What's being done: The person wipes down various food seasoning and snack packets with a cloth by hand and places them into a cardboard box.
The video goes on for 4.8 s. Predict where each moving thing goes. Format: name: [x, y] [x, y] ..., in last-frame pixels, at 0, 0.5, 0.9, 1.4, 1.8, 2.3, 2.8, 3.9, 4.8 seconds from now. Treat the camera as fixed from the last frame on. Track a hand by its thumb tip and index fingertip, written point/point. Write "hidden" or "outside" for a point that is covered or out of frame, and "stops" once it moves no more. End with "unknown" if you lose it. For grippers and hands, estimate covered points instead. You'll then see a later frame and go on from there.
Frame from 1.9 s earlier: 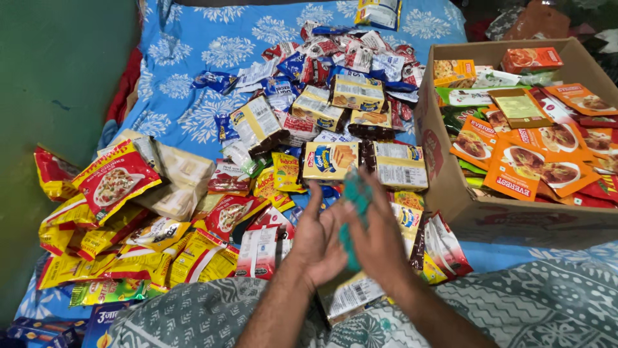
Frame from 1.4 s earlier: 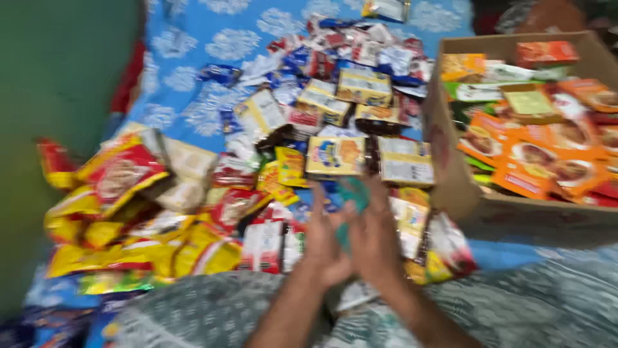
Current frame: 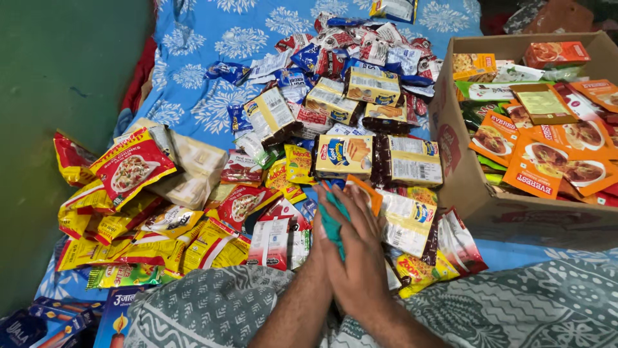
teal cloth: [333, 220] [420, 219] [479, 214] [480, 206] [464, 217] [388, 208] [377, 202] [420, 216] [375, 207]
orange Everest spice sachet: [364, 194] [361, 222] [430, 170] [555, 108] stops
orange spice sachet with yellow back: hidden hidden [341, 234] [353, 224] [355, 209] [370, 212] [368, 219] [376, 201] [387, 205]
left hand: [313, 191]/[361, 180] [364, 205]/[386, 200] [334, 175]/[348, 182] [355, 244]/[340, 213] [342, 187]/[337, 189] [374, 213]/[362, 179] [328, 191]/[387, 186] [370, 195]/[371, 187] [328, 188]/[380, 183]
right hand: [329, 231]/[329, 199] [399, 195]/[402, 204] [476, 179]/[461, 191] [493, 170]/[464, 176] [475, 189]/[454, 189] [380, 200]/[383, 181] [374, 195]/[371, 176] [403, 201]/[397, 200] [383, 205]/[379, 183]

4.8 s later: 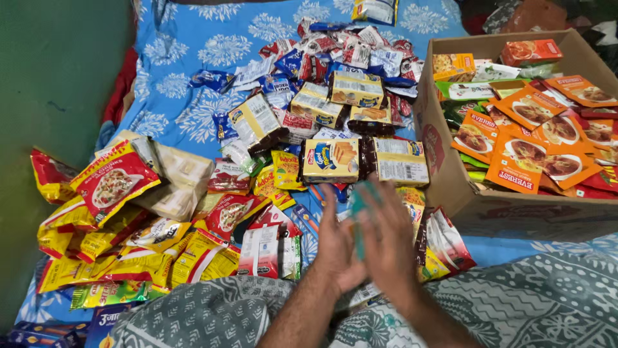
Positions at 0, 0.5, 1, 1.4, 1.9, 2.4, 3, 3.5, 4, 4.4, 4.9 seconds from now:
teal cloth: [358, 215] [423, 236] [457, 199] [430, 238] [428, 231] [328, 200] [330, 204] [403, 213] [323, 221] [345, 178] [405, 219]
orange spice sachet with yellow back: [371, 210] [378, 212] [496, 132] stops
red and white spice packet: hidden hidden hidden hidden [344, 206] [360, 191] [365, 189] [356, 202] [354, 196] [333, 228] [355, 215]
left hand: [310, 197]/[363, 189] [360, 195]/[364, 180] [279, 193]/[281, 192] [347, 238]/[334, 213] [326, 196]/[328, 195] [303, 180]/[347, 178] [313, 194]/[350, 186] [353, 195]/[351, 186] [296, 189]/[344, 183] [297, 190]/[355, 180] [331, 185]/[370, 174]
right hand: [366, 212]/[361, 189] [404, 212]/[399, 212] [491, 159]/[451, 162] [431, 215]/[422, 213] [446, 208]/[427, 215] [323, 222]/[323, 200] [327, 214]/[326, 191] [416, 169]/[378, 176] [320, 235]/[313, 212] [337, 187]/[346, 165] [393, 198]/[384, 200]

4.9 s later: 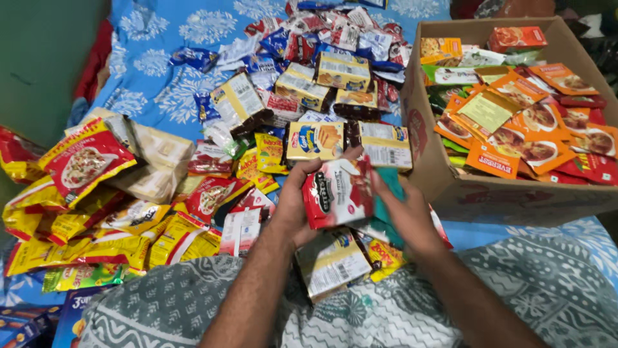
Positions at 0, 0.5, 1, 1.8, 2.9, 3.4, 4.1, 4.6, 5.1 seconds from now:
teal cloth: [388, 198] [439, 202] [433, 176] [401, 216] [328, 181] [340, 181] [387, 186] [362, 176] [352, 158]
red and white spice packet: [339, 192] [396, 149] [498, 85] stops
orange Everest spice sachet: hidden hidden [329, 210] [328, 210] hidden hidden [357, 195] [338, 190] [345, 196]
left hand: [316, 161]/[355, 152] [314, 157]/[342, 162] [316, 212]/[316, 204] [322, 225]/[316, 199] [294, 170]/[365, 168] [284, 167]/[364, 164] [355, 191]/[333, 169] [302, 162]/[353, 157] [324, 171]/[356, 166]
right hand: [377, 177]/[368, 179] [448, 155]/[428, 158] [449, 139]/[421, 144] [401, 199]/[393, 197] [319, 172]/[323, 155] [316, 196]/[309, 178] [396, 163]/[374, 158] [359, 165]/[356, 147] [358, 155]/[351, 151]

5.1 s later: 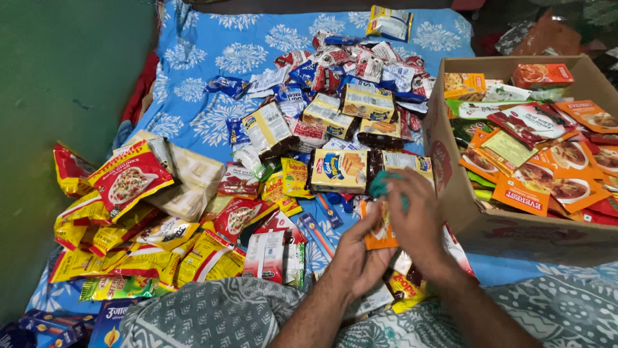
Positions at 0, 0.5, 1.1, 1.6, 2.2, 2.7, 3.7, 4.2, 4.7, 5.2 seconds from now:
teal cloth: [384, 188] [427, 245] [475, 216] [480, 223] [373, 188] [419, 213] [383, 201] [437, 262] [522, 143] [476, 206]
orange Everest spice sachet: [379, 225] [399, 205] [576, 110] stops
small yellow noodle packet: [406, 291] [406, 291] [406, 291] [433, 260] [402, 241] [370, 221] [371, 238] [373, 241] [527, 84] [512, 91]
cream and brown biscuit pack: [395, 246] [395, 246] [413, 236] [388, 226] stops
red and yellow soya chunks packet: [238, 219] [238, 219] [238, 219] [238, 219] [238, 219] [238, 219] [238, 219] [238, 219] [238, 219] [224, 231]
left hand: [356, 199]/[387, 195] [371, 204]/[382, 200] [395, 259]/[371, 236] [420, 288]/[416, 261] [360, 207]/[381, 197] [349, 191]/[376, 192] [352, 204]/[379, 201] [354, 187]/[380, 202] [295, 173]/[283, 178] [265, 218]/[247, 200]
right hand: [391, 185]/[384, 180] [422, 212]/[417, 216] [485, 191]/[465, 189] [523, 184]/[460, 187] [371, 203]/[372, 178] [441, 175]/[399, 185] [387, 196]/[381, 190] [405, 248]/[399, 245] [536, 100]/[510, 97] [484, 170]/[457, 175]

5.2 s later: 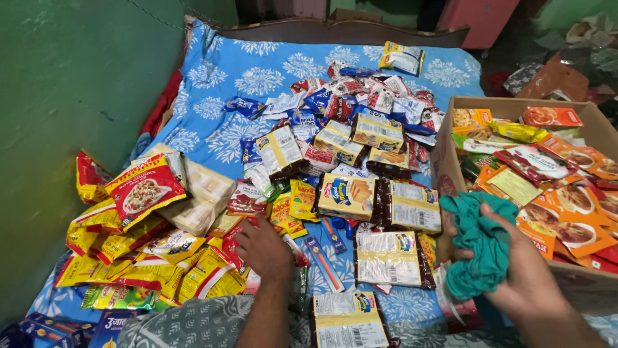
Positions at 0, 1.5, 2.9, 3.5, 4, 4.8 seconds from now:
teal cloth: [479, 242] [392, 295] [325, 255] [381, 281] [366, 206] [333, 256]
red and white spice packet: [253, 282] [287, 239] [325, 224] [359, 241] [354, 253] [361, 229]
green and white packet: [299, 287] [297, 288] [281, 270] stops
red and yellow soya chunks packet: [232, 247] [241, 239] stops
left hand: [271, 237]/[256, 218] [290, 246]/[273, 236] [307, 212]/[335, 218] [355, 237]/[316, 204] [339, 217]/[371, 224] [329, 217]/[345, 199]
right hand: [487, 207]/[461, 210] [388, 279]/[377, 274] [321, 269]/[323, 243] [371, 247]/[366, 241] [372, 205]/[374, 190] [332, 259]/[334, 230]

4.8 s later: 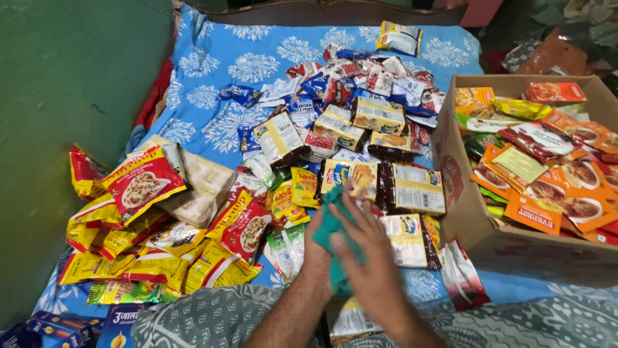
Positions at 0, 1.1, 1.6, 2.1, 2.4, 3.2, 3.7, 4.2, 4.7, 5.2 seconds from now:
teal cloth: [335, 237] [564, 158] [491, 221] [460, 267] [450, 250] [366, 241] [419, 203] [363, 232] [402, 268] [427, 263]
red and white spice packet: [363, 208] [538, 118] [571, 111] stops
red and white spice packet: [463, 276] [463, 276] [463, 276] [446, 258] [425, 220] [400, 234] [384, 242] [343, 208] [363, 216] [404, 209]
cream and brown biscuit pack: [405, 241] [405, 241] [400, 238] [386, 236] [392, 236] [392, 236] [392, 236] [392, 236] [392, 236] hidden
left hand: [329, 198]/[345, 179] [315, 188]/[315, 186] [381, 264]/[374, 219] [359, 258]/[355, 234] [400, 232]/[402, 216] [321, 208]/[359, 203] [367, 211]/[392, 214] [344, 209]/[375, 205] [336, 196]/[373, 195] [361, 200]/[388, 203]
right hand: [334, 239]/[334, 210] [536, 153]/[570, 149] [472, 202]/[478, 196] [451, 282]/[469, 255] [427, 250]/[445, 230] [336, 257]/[337, 216] [412, 187]/[417, 194] [354, 256]/[366, 209] [387, 276]/[393, 258] [416, 234]/[412, 242]

